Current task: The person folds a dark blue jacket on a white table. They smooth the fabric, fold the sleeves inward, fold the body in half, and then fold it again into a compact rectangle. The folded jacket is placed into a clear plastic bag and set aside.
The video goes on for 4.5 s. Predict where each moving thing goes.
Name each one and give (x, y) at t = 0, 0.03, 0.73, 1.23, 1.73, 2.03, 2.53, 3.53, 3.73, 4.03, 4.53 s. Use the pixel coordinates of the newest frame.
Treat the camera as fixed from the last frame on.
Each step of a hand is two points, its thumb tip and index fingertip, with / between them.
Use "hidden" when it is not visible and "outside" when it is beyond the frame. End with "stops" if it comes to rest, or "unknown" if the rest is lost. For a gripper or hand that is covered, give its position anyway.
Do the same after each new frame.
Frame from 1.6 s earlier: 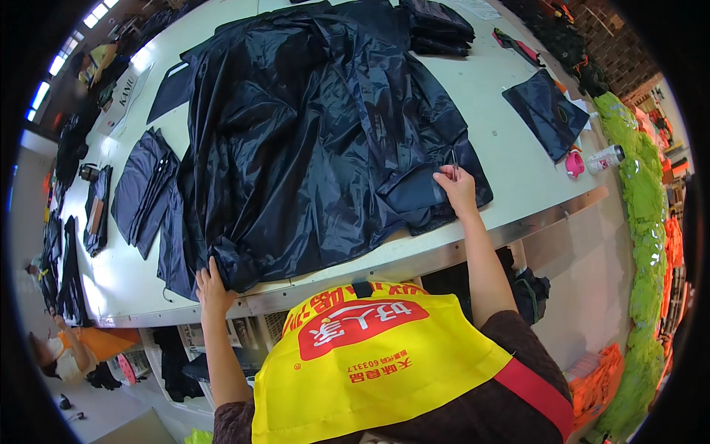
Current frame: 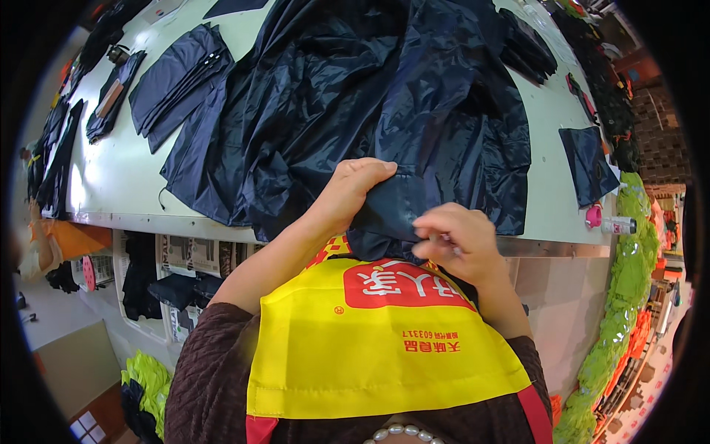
dark blue jacket: (372, 111) (370, 112) (374, 124) (382, 113) (404, 100) (413, 105) (416, 112) (403, 93) (385, 94) (386, 95) (381, 87)
small metal thread snips: (442, 239) (453, 237) (434, 188) (458, 171) (449, 173) (445, 174) (438, 175) (512, 194) (519, 196) (528, 199) (544, 197)
left hand: (389, 164)/(399, 177) (389, 166)/(400, 178) (403, 172)/(410, 186) (405, 204)/(410, 197) (367, 156)/(360, 156) (351, 149)/(344, 153) (321, 165)/(326, 161) (442, 160)/(435, 148) (406, 126)/(411, 129) (388, 105)/(401, 101) (367, 128)/(380, 114)
right hand: (423, 236)/(426, 225) (430, 232)/(434, 219) (432, 201)/(443, 184) (433, 191)/(436, 176) (382, 196)/(400, 185) (378, 171)/(388, 170) (391, 173)/(399, 167) (403, 248)/(403, 230) (449, 218)/(447, 209) (514, 199)/(525, 194) (404, 205)/(398, 209)

